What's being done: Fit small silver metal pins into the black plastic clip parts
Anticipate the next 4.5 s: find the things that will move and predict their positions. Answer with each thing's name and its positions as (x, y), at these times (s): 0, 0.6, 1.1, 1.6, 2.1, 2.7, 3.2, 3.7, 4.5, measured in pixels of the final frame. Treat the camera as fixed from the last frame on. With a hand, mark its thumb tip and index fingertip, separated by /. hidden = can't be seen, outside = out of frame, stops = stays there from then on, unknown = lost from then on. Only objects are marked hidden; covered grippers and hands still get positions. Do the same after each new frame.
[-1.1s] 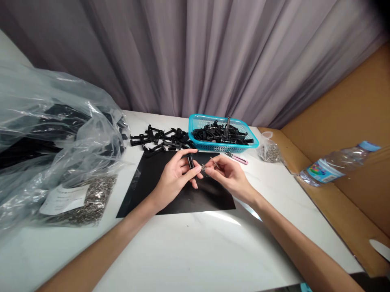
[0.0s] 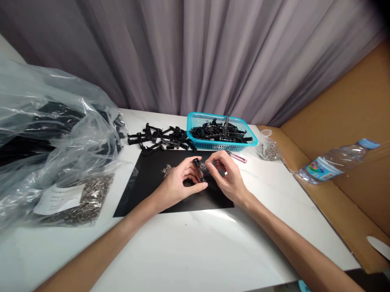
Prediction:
black plastic clip part: (199, 171) (199, 178) (200, 178) (200, 178) (201, 179) (201, 181) (201, 180) (202, 179) (202, 184)
left hand: (207, 186)/(203, 160) (208, 194)/(204, 177) (208, 194)/(205, 176) (207, 194)/(205, 176) (208, 194)/(205, 176) (206, 195)/(206, 176) (208, 195)/(207, 175) (206, 195)/(207, 174) (206, 198)/(203, 184)
right hand: (209, 163)/(208, 166) (204, 168)/(203, 169) (203, 169)/(202, 170) (203, 170)/(199, 171) (203, 170)/(203, 171) (202, 171)/(202, 174) (204, 171)/(203, 171) (203, 167)/(205, 168) (200, 171)/(203, 169)

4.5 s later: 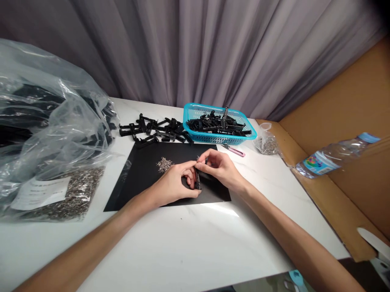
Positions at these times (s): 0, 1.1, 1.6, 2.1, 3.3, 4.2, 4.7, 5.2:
small silver metal tool: (225, 146) (214, 157) (205, 160) (202, 161) stops
left hand: (201, 193)/(199, 178) (206, 190)/(204, 168) (206, 191)/(199, 176) (205, 191)/(198, 177) (204, 192)/(197, 177) (206, 191)/(197, 177) (202, 190)/(196, 180) (202, 190)/(199, 175)
right hand: (195, 165)/(199, 163) (216, 144)/(211, 155) (208, 150)/(210, 158) (206, 152)/(207, 160) (204, 155)/(205, 160) (204, 155)/(205, 162) (206, 153)/(207, 160) (207, 153)/(207, 161)

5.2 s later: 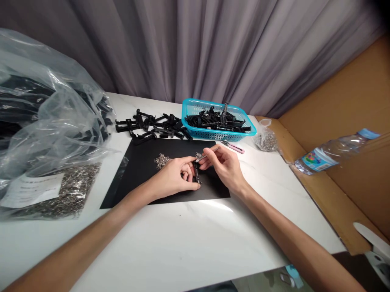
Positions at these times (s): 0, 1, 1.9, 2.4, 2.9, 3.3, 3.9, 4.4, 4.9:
black plastic clip part: (196, 172) (153, 132) (162, 136) (175, 150) (182, 154) (183, 154) stops
small silver metal tool: (201, 158) (220, 144) stops
left hand: (201, 187)/(198, 172) (165, 139)/(151, 123) (172, 146)/(160, 126) (178, 160)/(180, 136) (183, 165)/(185, 142) (184, 166)/(185, 143) (186, 167)/(185, 144) (184, 166)/(187, 143) (185, 166)/(189, 145)
right hand: (206, 149)/(206, 157) (181, 171)/(177, 172) (175, 177)/(171, 170) (191, 163)/(189, 163) (192, 162)/(191, 160) (191, 165)/(188, 162) (199, 163)/(191, 163) (198, 161)/(194, 162) (192, 164)/(192, 166)

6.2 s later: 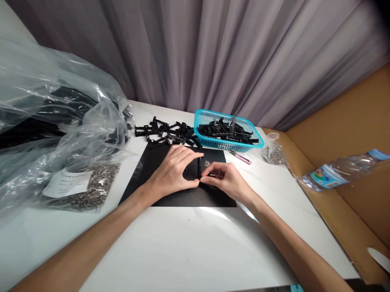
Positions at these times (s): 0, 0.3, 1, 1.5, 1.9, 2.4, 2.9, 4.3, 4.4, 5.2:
black plastic clip part: (199, 168) (200, 166) (196, 160) (195, 161) (194, 164) (196, 161) hidden hidden hidden hidden
black plastic clip part: hidden hidden hidden hidden hidden hidden hidden (187, 153) (191, 157) (197, 161)
small silver metal tool: (232, 152) (232, 152) (208, 167) (207, 169) (205, 172) (223, 164) hidden (233, 151) stops
left hand: (198, 173)/(204, 158) (198, 173)/(204, 155) (199, 171)/(198, 150) (199, 172)/(195, 154) (199, 175)/(195, 156) (201, 174)/(196, 154) (183, 151)/(178, 139) (194, 150)/(193, 142) (198, 156)/(198, 148) (204, 176)/(201, 152)
right hand: (199, 178)/(203, 179) (201, 174)/(203, 177) (215, 159)/(207, 166) (215, 160)/(206, 168) (213, 161)/(204, 171) (226, 152)/(219, 165) (233, 143)/(229, 145) (216, 165)/(211, 168) (214, 166)/(210, 169) (208, 165)/(209, 168)

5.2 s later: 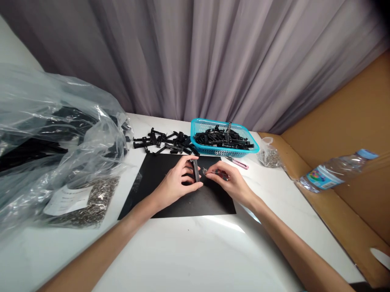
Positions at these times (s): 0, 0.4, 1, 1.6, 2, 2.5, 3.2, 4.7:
black plastic clip part: (196, 170) (194, 172) (195, 174) (199, 172) (198, 173) (198, 171) (198, 173) (204, 182)
small silver metal pin: (205, 173) (204, 172) (205, 172) (205, 173) (206, 174) (204, 176) (204, 182) hidden
left hand: (203, 185)/(199, 161) (203, 186)/(198, 162) (202, 191)/(201, 165) (206, 185)/(199, 161) (207, 186)/(201, 163) (202, 184)/(202, 158) (201, 181)/(204, 159) (211, 199)/(204, 158)

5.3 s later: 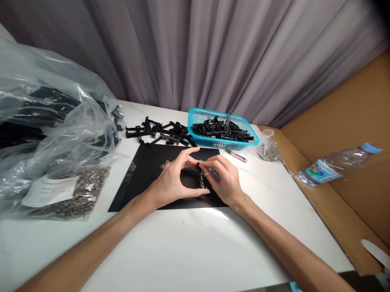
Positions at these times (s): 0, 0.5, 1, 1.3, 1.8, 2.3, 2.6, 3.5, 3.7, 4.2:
black plastic clip part: (200, 176) (200, 175) (197, 174) (196, 175) (198, 175) (199, 176) (199, 176) (199, 177) (199, 177) (189, 162)
small silver metal tool: (227, 151) (227, 151) (227, 151) (227, 151) (216, 157) (205, 163) (203, 164) (203, 167) (202, 168) (204, 160)
small silver metal pin: (208, 174) (205, 174) (204, 183) (203, 186) hidden hidden hidden hidden hidden hidden
left hand: (207, 193)/(201, 150) (206, 191)/(200, 149) (205, 189)/(198, 159) (203, 188)/(197, 163) (205, 192)/(200, 159) (205, 192)/(199, 160) (206, 192)/(200, 161) (205, 195)/(201, 167) (205, 194)/(200, 167) (197, 177)/(188, 150)
right hand: (204, 167)/(200, 166) (205, 167)/(200, 165) (205, 168)/(194, 163) (204, 169)/(194, 165) (228, 152)/(210, 151) (207, 160)/(208, 164) (204, 163)/(206, 165) (203, 165)/(203, 168) (202, 165)/(202, 168) (213, 152)/(205, 160)

